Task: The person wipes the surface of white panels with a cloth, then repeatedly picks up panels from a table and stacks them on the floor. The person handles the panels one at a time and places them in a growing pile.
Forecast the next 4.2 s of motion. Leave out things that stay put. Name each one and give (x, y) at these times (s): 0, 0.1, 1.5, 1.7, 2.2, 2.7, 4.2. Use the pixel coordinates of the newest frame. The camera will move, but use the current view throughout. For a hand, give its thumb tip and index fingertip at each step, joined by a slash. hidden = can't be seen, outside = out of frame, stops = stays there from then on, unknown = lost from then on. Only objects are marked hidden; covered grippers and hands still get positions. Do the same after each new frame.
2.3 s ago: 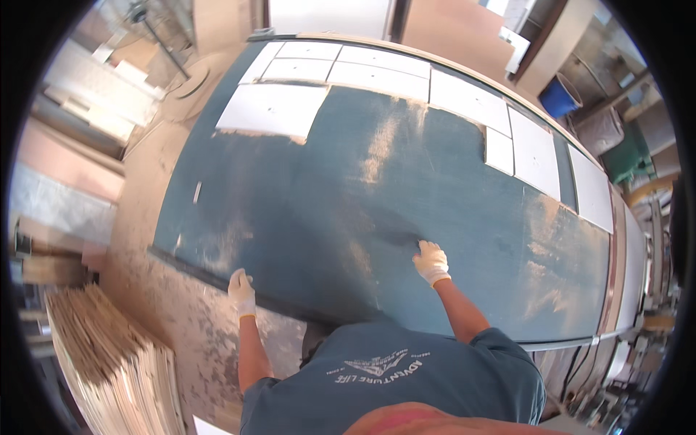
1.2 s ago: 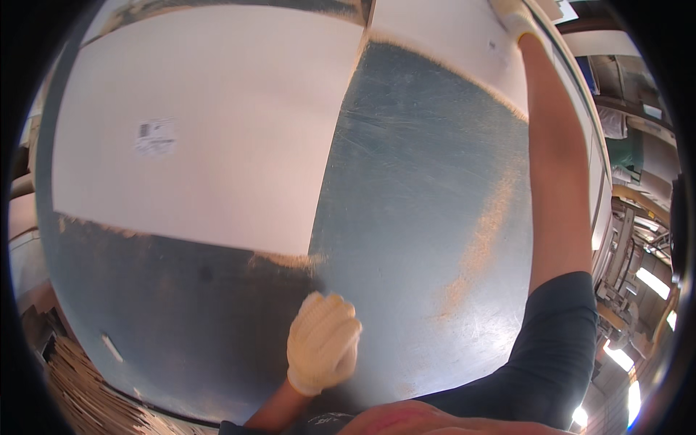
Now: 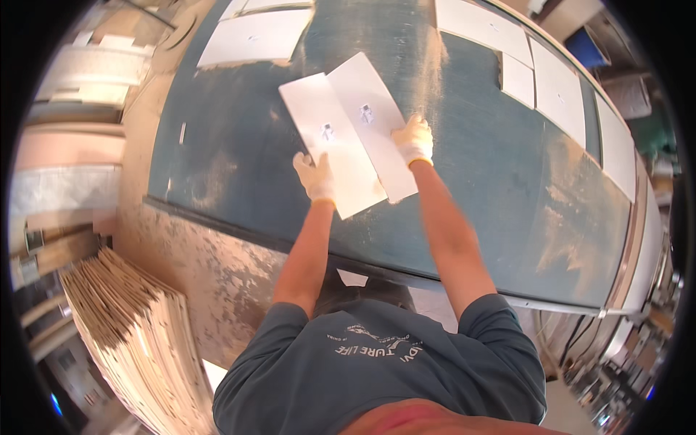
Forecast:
narrow white panel: (331, 144) (332, 144) (397, 419) outside (275, 434) (268, 417) (270, 429)
narrow white panel: (373, 122) (372, 122) (264, 423) outside outside outside (270, 424)
left hand: (325, 157)/(307, 155) (326, 151)/(315, 152) (388, 434)/(395, 432) outside outside (269, 426)/(271, 423) (267, 427)/(266, 427)
right hand: (394, 132)/(410, 121) (393, 132)/(407, 123) (258, 407)/(260, 400) (261, 427)/(264, 422) (283, 432)/(284, 425) outside (279, 418)/(279, 413)

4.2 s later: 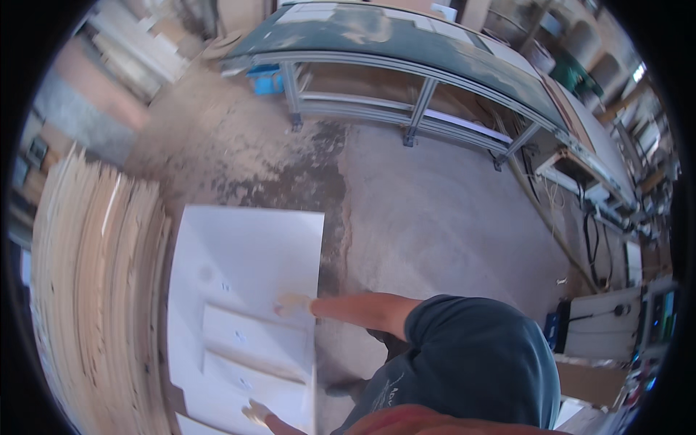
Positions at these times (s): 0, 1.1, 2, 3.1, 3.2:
medium white panel: (304, 16) (304, 16) (304, 16) (343, 30) (347, 31)
left hand: (247, 399)/(245, 406) (357, 120)/(354, 125) (321, 43)/(317, 42) (335, 42)/(338, 47) (338, 43)/(342, 48)
right hand: (277, 312)/(276, 309) (442, 137)/(440, 142) (347, 34)/(346, 37) (353, 36)/(357, 42) (363, 39)/(367, 46)

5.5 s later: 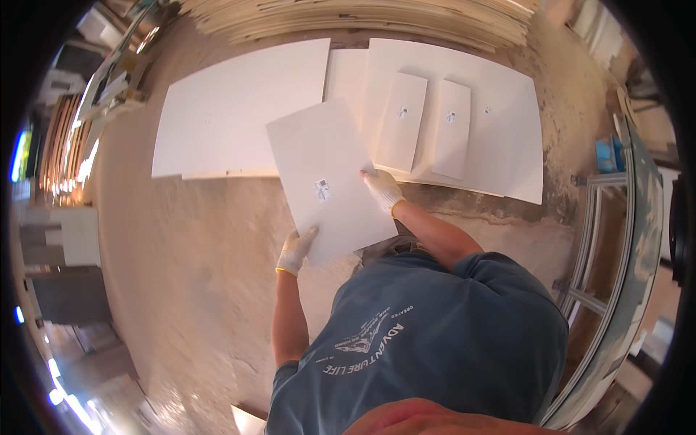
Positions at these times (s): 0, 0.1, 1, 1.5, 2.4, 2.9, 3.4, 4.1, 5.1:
narrow white panel: (402, 120) (402, 120) (405, 111) (347, 97) stops
medium white panel: (329, 179) (330, 174) (263, 136) (265, 134) (294, 136) stops
large white panel: (239, 114) (239, 114) (239, 114) (239, 114) (198, 127) (230, 116) (235, 116) (246, 117) (246, 117)
large white panel: (468, 117) (468, 117) (468, 117) (468, 117) (468, 117) (468, 117) (468, 117) (439, 125) (418, 127)
left hand: (315, 233)/(315, 233) (310, 218)/(313, 219) (234, 158)/(240, 174) (237, 151)/(240, 166) (166, 145)/(158, 150) (166, 140)/(164, 146) (167, 139)/(163, 146) (364, 55)/(363, 40) (391, 62)/(383, 49)
right hand: (360, 178)/(366, 184) (362, 171)/(369, 178) (388, 137)/(416, 125) (348, 116)/(368, 103) (313, 174)/(329, 175) (312, 180)/(323, 187) (309, 176)/(321, 185) (400, 184)/(404, 199) (380, 187)/(390, 198)

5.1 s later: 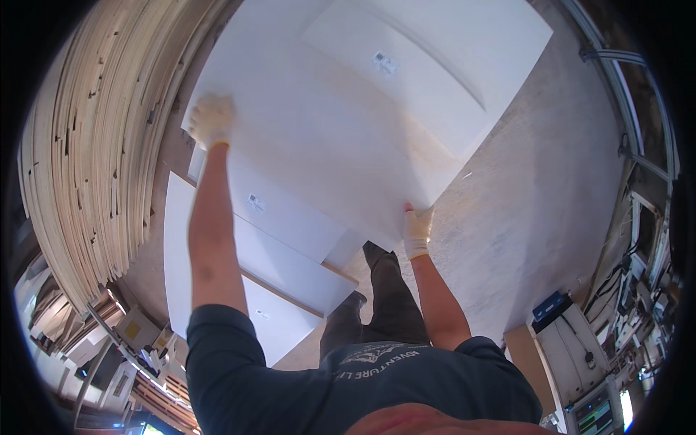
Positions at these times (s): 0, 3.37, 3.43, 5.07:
large white panel: (353, 109) (321, 95) stops

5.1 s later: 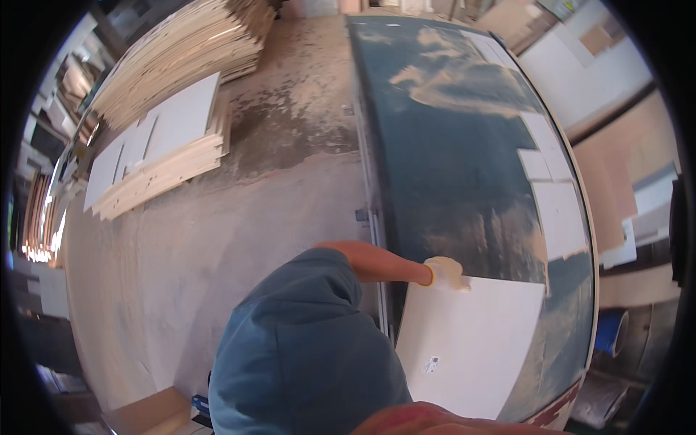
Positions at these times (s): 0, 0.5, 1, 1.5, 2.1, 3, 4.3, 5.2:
narrow white panel: (146, 139) (146, 139) (146, 139) (146, 139) (146, 139) (146, 139) (152, 137) (127, 158)
wide white panel: (468, 348) (410, 171) (249, 85) (195, 106) (196, 119) (205, 122) (186, 111) (186, 111)
left hand: (464, 286)/(450, 280) (313, 98)/(316, 106) (202, 105)/(205, 118) (184, 156)/(194, 163) (213, 148)/(222, 153) (222, 156)/(226, 159) (152, 153)/(150, 157) (117, 175)/(113, 180)
right hand: (466, 368)/(459, 367) (439, 261)/(436, 269) (356, 83)/(361, 96) (228, 65)/(240, 64) (229, 86)/(239, 91) (221, 98)/(225, 95) (156, 161)/(164, 153) (129, 171)/(134, 172)

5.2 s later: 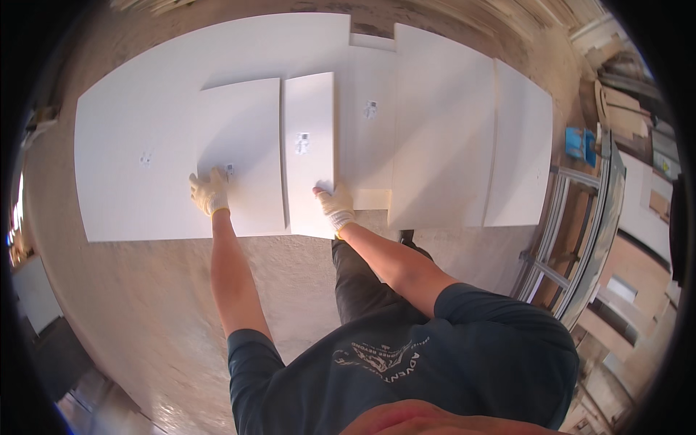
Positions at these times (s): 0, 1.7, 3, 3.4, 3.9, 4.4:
narrow white panel: (310, 150) (490, 201) (404, 152) (404, 152) hidden hidden
medium white panel: (241, 156) (456, 161) (441, 166) (441, 166) hidden hidden
left hand: (216, 168)/(192, 176) (450, 192)/(436, 193) (353, 182)/(330, 180) (426, 203)/(409, 195) (470, 210)/(459, 205) (546, 211)/(541, 208)
right hand: (316, 188)/(328, 188) (472, 235)/(473, 238) (458, 294)/(456, 292) (488, 316)/(486, 317) (521, 297)/(517, 298) (553, 274)/(549, 272)

